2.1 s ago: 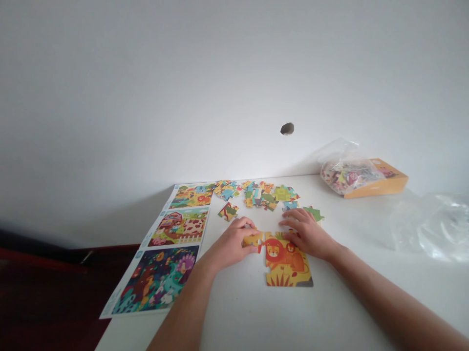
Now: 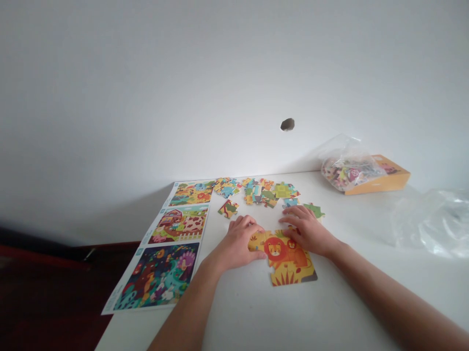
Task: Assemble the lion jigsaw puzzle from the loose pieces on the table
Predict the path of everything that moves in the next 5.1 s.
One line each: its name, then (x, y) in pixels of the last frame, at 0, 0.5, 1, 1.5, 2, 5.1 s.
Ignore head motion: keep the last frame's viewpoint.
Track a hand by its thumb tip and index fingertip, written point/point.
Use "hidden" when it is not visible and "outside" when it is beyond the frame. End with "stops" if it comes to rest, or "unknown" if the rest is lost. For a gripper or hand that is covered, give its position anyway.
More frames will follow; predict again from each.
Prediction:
left hand: (265, 257)/(266, 234) (267, 250)/(271, 240) (265, 243)/(267, 236) (243, 219)/(245, 208) (248, 201)/(242, 193) (259, 232)/(267, 231)
right hand: (286, 230)/(280, 223) (282, 237)/(281, 241) (282, 239)/(284, 245) (283, 234)/(282, 239) (283, 229)/(281, 233) unknown

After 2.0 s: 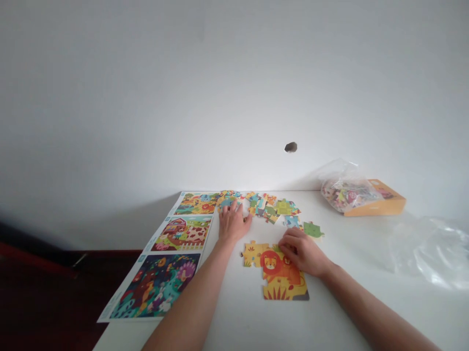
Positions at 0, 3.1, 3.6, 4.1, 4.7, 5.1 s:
left hand: (251, 215)/(245, 207) (260, 247)/(268, 246) (260, 247)/(267, 246) (259, 246)/(266, 245) (237, 231)/(241, 221) (229, 218)/(222, 207)

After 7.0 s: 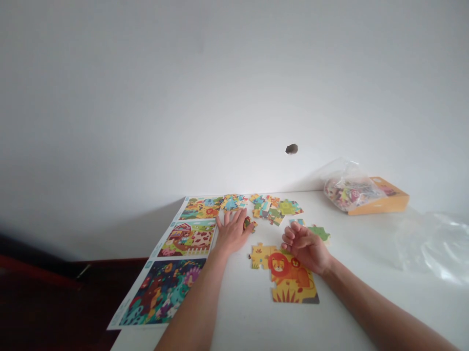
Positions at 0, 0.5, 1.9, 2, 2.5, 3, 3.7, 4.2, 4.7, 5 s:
green puzzle piece: (319, 233) (319, 233) (319, 233) (319, 233) hidden hidden (317, 231) (316, 227) (320, 223) (325, 219)
left hand: (251, 225)/(248, 210) (252, 223)/(253, 211) (236, 219)/(226, 212) (235, 219)/(228, 213) (236, 219)/(233, 213) (237, 221)/(234, 215) (238, 220)/(237, 214) (243, 219)/(243, 212) (301, 291)/(307, 262) (293, 285)/(300, 266)
right hand: (299, 251)/(301, 235) (296, 248)/(294, 236) (292, 250)/(288, 252) (293, 247)/(288, 248) (310, 224)/(305, 224) (317, 227)/(307, 216) (325, 219)/(318, 215) (317, 227)/(327, 232) (301, 227)/(298, 218) (294, 233)/(285, 222)

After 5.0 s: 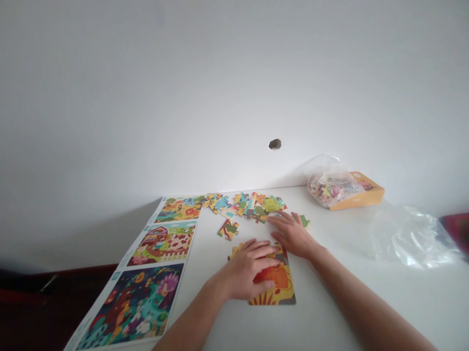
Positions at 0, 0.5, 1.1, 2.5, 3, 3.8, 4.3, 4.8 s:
light blue puzzle piece: (274, 225) (264, 231) (263, 236) hidden (298, 224) stops
blue and white striped puzzle piece: hidden hidden hidden (250, 208) (250, 208) (244, 222) (247, 230) (246, 230)
left hand: (275, 286)/(283, 265) (262, 258)/(265, 239) (261, 256)/(259, 249) (248, 236)/(248, 219) (246, 235)/(248, 220) (239, 228)/(238, 214) (244, 237)/(247, 224) (244, 236)/(246, 223)
right hand: (278, 231)/(270, 220) (271, 236)/(262, 228) (275, 237)/(268, 234) (274, 226)/(274, 217) (270, 234)/(267, 222) (268, 234)/(265, 225) (269, 238)/(263, 224) (269, 238)/(263, 224)

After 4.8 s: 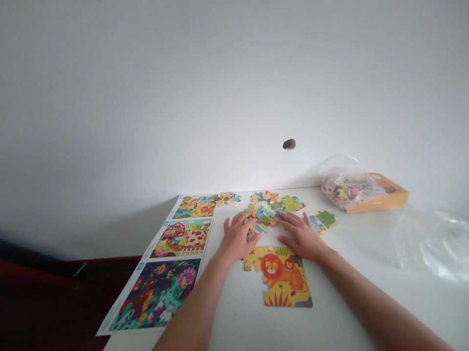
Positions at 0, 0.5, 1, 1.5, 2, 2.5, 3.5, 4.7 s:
yellow, red and blue puzzle piece: hidden hidden hidden hidden hidden (226, 198) (242, 199) (226, 216)
left hand: (257, 235)/(259, 222) (253, 235)/(256, 219) (260, 235)/(259, 227) (254, 232)/(258, 224) (254, 231)/(256, 226) (252, 230)/(249, 217) (245, 203)/(243, 200) (218, 215)/(213, 216)
right hand: (282, 238)/(275, 223) (283, 248)/(272, 231) (281, 249)/(269, 226) (279, 248)/(271, 229) (277, 253)/(268, 228) (278, 255)/(269, 235) (278, 252)/(272, 237) (280, 247)/(273, 237)

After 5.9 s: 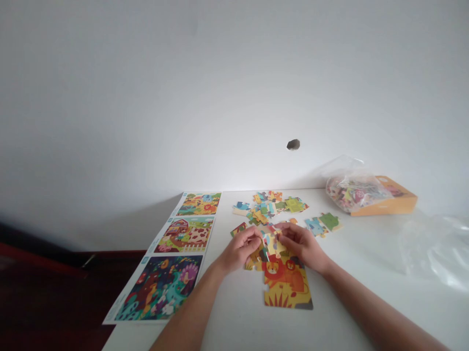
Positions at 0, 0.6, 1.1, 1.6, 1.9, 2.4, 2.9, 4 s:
assembled lion puzzle section: (287, 278) (287, 278) (287, 279) (281, 290) stops
yellow puzzle piece with red tab: (254, 261) (254, 261) (250, 270) (245, 280) stops
yellow, red and blue puzzle piece: (273, 237) (280, 224) (286, 232) (283, 240) (283, 240) (285, 245) (290, 228) (306, 226)
yellow and dark blue puzzle piece: (262, 244) (240, 211) (238, 216) stops
left hand: (262, 240)/(260, 244) (247, 227)/(252, 219) (276, 272)/(280, 261) (269, 261)/(272, 266) (271, 264)/(273, 256) (271, 281)/(277, 264) (269, 258)/(270, 255) (264, 240)/(266, 224)
right hand: (280, 237)/(274, 229) (287, 228)/(287, 219) (292, 224)/(287, 221) (286, 232)/(281, 228) (288, 231)/(282, 227) (289, 236)/(283, 234) (300, 223)/(298, 222) (277, 244)/(270, 231)

